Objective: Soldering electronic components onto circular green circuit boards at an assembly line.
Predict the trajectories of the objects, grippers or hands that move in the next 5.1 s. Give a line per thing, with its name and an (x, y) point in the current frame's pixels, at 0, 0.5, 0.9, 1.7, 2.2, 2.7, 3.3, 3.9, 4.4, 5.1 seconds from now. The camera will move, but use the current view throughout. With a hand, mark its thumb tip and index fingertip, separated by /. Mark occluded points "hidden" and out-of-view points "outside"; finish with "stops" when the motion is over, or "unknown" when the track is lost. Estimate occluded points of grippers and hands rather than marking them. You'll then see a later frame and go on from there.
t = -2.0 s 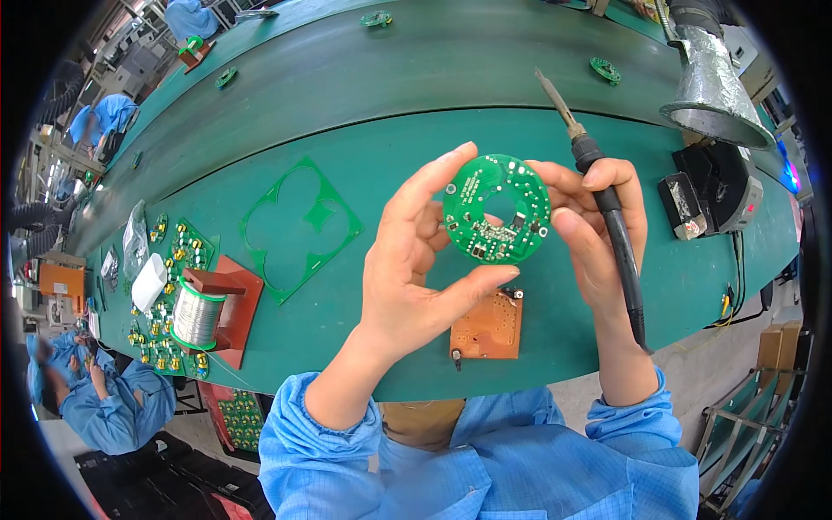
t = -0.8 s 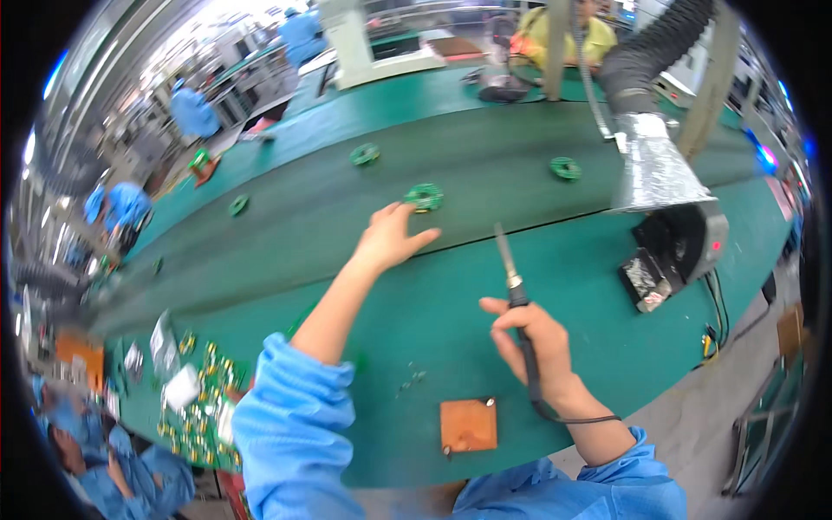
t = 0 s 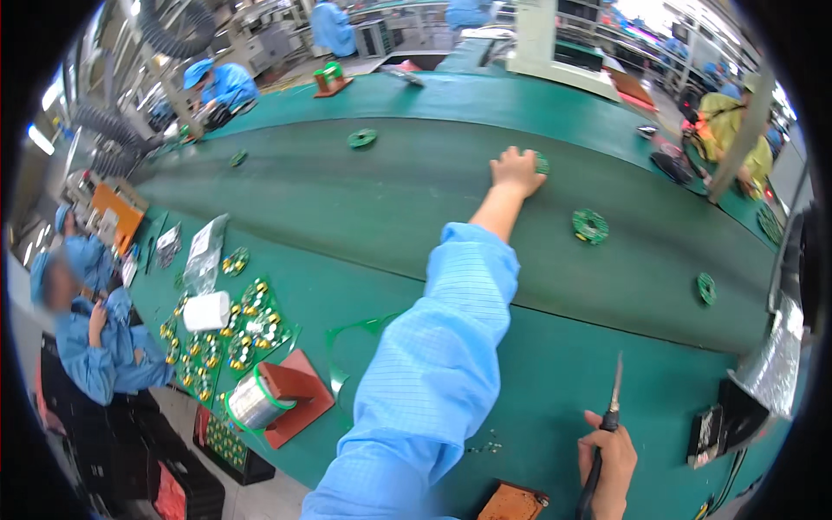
soldering iron with black handle: (608, 429) (600, 424) (608, 421) (607, 418) (631, 457) (592, 454) stops
round green circuit board: (238, 159) (238, 159) (247, 179) (294, 268) outside outside outside stops
left hand: (547, 181)/(533, 162) (516, 191)/(501, 160) (312, 181)/(296, 166) (281, 255)/(302, 252) (507, 443)/(520, 424) (480, 408)/(482, 401) (480, 407)/(480, 401) (481, 410)/(482, 405) (484, 416)/(488, 409) (492, 462)/(498, 454)
right hand: (589, 440)/(594, 437) (581, 443)/(586, 438) (584, 436)/(585, 435) (584, 431)/(588, 432) (587, 470)/(613, 458) (568, 467)/(578, 469) (569, 463)/(579, 463) stops

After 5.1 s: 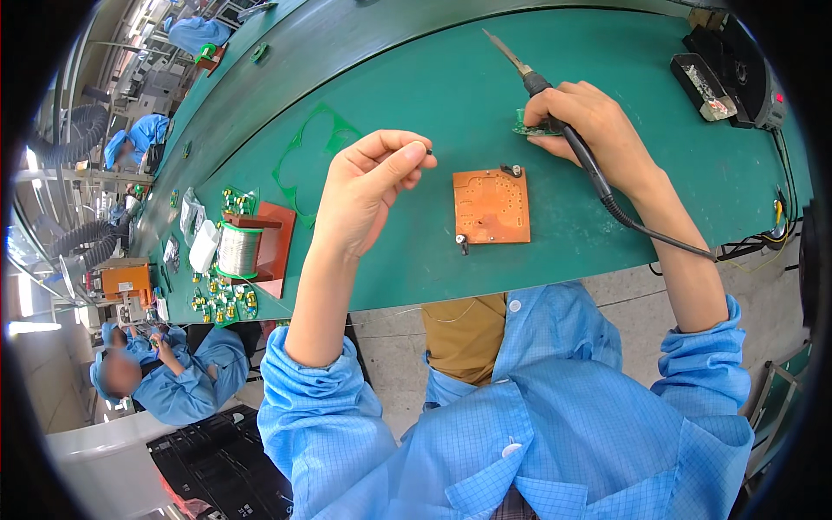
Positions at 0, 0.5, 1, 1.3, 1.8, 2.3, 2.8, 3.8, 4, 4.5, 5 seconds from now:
soldering iron with black handle: (551, 107) (551, 104) (550, 104) (551, 105) (551, 106) (559, 93) (528, 42) (552, 49) (553, 51) stops
round green circuit board: (528, 123) (528, 123) (527, 123) (529, 124) (528, 124) (523, 114) (481, 94) (469, 102) (471, 103) (474, 100) (499, 90)
tiny black electronic component: (429, 152) (469, 202) hidden hidden hidden hidden hidden hidden hidden hidden hidden
left hand: (413, 147)/(424, 144) (452, 207)/(458, 194) (466, 231)/(465, 223) (457, 233)/(466, 220) (471, 261)/(470, 219) (480, 258)/(471, 224) (470, 131)/(456, 86) (424, 143)/(445, 96) (425, 143)/(446, 97) (431, 140)/(452, 97) (419, 118)/(420, 84)
right hand: (541, 139)/(542, 121) (539, 137)/(541, 120) (538, 136)/(540, 119) (539, 137)/(540, 120) (541, 137)/(540, 119) (545, 119)/(546, 105) (502, 61)/(506, 47) (526, 75)/(536, 46) (527, 75)/(537, 46) (529, 76)/(538, 50) (532, 82)/(534, 55)

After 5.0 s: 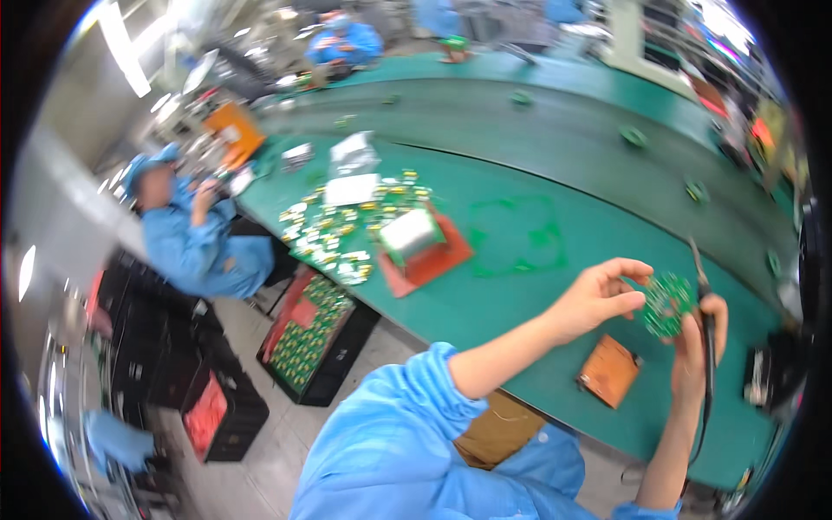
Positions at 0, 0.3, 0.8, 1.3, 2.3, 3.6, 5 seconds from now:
soldering iron with black handle: (707, 312) (722, 289) (724, 281) (695, 306) (658, 376) (649, 382) (640, 375)
round green circuit board: (667, 304) (689, 282) (693, 279) (649, 293) (614, 363) stops
left hand: (633, 292)/(641, 267) (378, 199)/(370, 180) (166, 249)/(144, 257) (452, 264)/(467, 238) (597, 359)/(614, 333) (595, 359)/(611, 338) (570, 393)/(581, 384)
right hand: (686, 316)/(698, 300) (711, 299)/(716, 279) (713, 286)/(717, 274) (668, 312)/(682, 300) (620, 384)/(642, 375) (619, 388)/(632, 379) (612, 390)/(625, 374)

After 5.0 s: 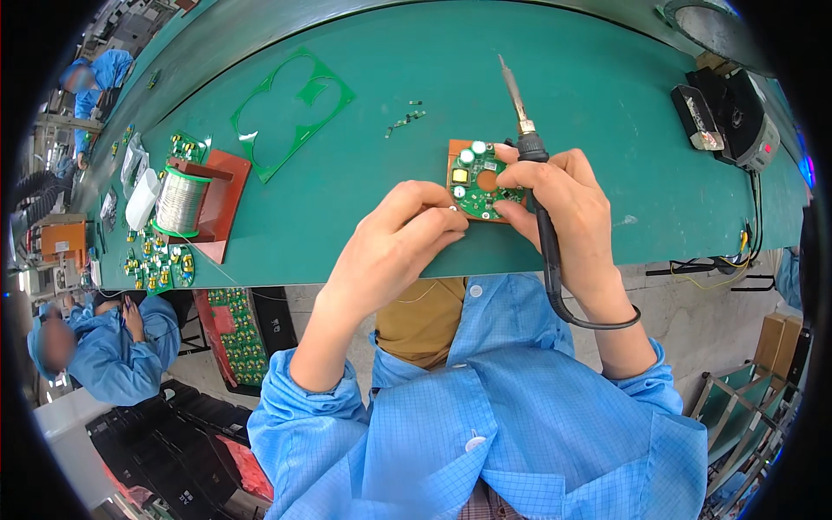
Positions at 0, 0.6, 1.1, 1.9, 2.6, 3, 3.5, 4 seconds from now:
soldering iron with black handle: (537, 172) (570, 122) (545, 114) (519, 198) (528, 172) (519, 136) (534, 130) (721, 194)
silver solder wire: (273, 298) (273, 298) (273, 298) (273, 298) (340, 296) (337, 310) (329, 308) (316, 326)
left hand: (456, 242)/(459, 224) (501, 217)/(481, 170) (502, 209)/(483, 165) (439, 310)/(444, 302) (420, 302)/(415, 297) (429, 318)/(423, 314) (444, 283)/(442, 278) (420, 253)/(421, 253)
right hand: (511, 208)/(512, 181) (529, 156)/(539, 132) (518, 142)/(528, 123) (502, 236)/(497, 219) (510, 199)/(507, 196) (483, 181)/(494, 150) (498, 171)/(507, 144) (719, 176)/(728, 161)

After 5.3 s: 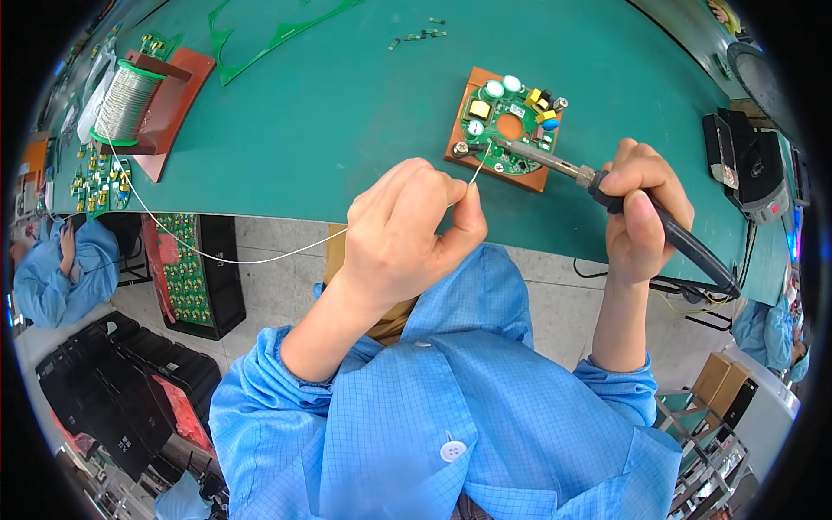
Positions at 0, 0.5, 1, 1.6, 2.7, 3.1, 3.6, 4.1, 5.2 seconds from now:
soldering iron with black handle: (616, 196) (614, 195) (615, 188) (616, 187) hidden hidden (614, 195) (637, 187) (630, 200)
left hand: (461, 182)/(456, 197) (463, 182)/(460, 193) (462, 181)/(459, 192) (465, 182)/(459, 194) (470, 178)/(463, 193) (472, 177)/(464, 192) (454, 193)/(444, 211) (444, 193)/(438, 209) (444, 204)/(443, 210)

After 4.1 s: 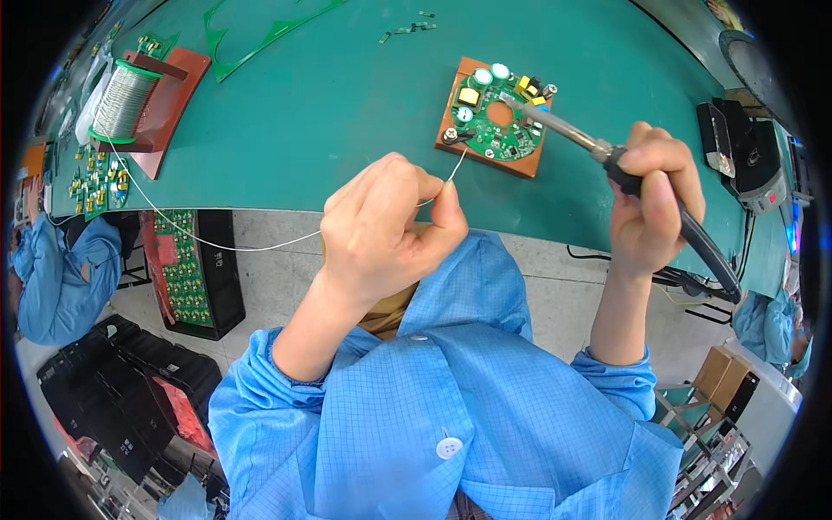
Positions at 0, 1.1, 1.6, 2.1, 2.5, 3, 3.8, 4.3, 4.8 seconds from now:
soldering iron with black handle: (629, 172) (622, 185) (612, 183) (637, 178) (624, 88) (581, 63) (584, 113) (591, 108) (591, 110)
silver solder wire: (291, 242) (286, 238) (288, 234) (288, 234) (261, 225) stops
left hand: (436, 183)/(430, 198) (436, 193)/(434, 198) (439, 191)/(437, 193) (439, 199)/(436, 202) (452, 172)/(459, 148) (441, 161)/(464, 137) (476, 164)/(455, 80) (472, 167)/(459, 82) (469, 162)/(464, 78)
right hand: (644, 180)/(619, 157) (652, 178)/(615, 170) (632, 175)/(601, 165) (659, 184)/(630, 161) (593, 103)/(600, 68) (547, 81)/(561, 53) (532, 126)/(563, 102) (534, 127)/(566, 98) (542, 134)/(567, 103)

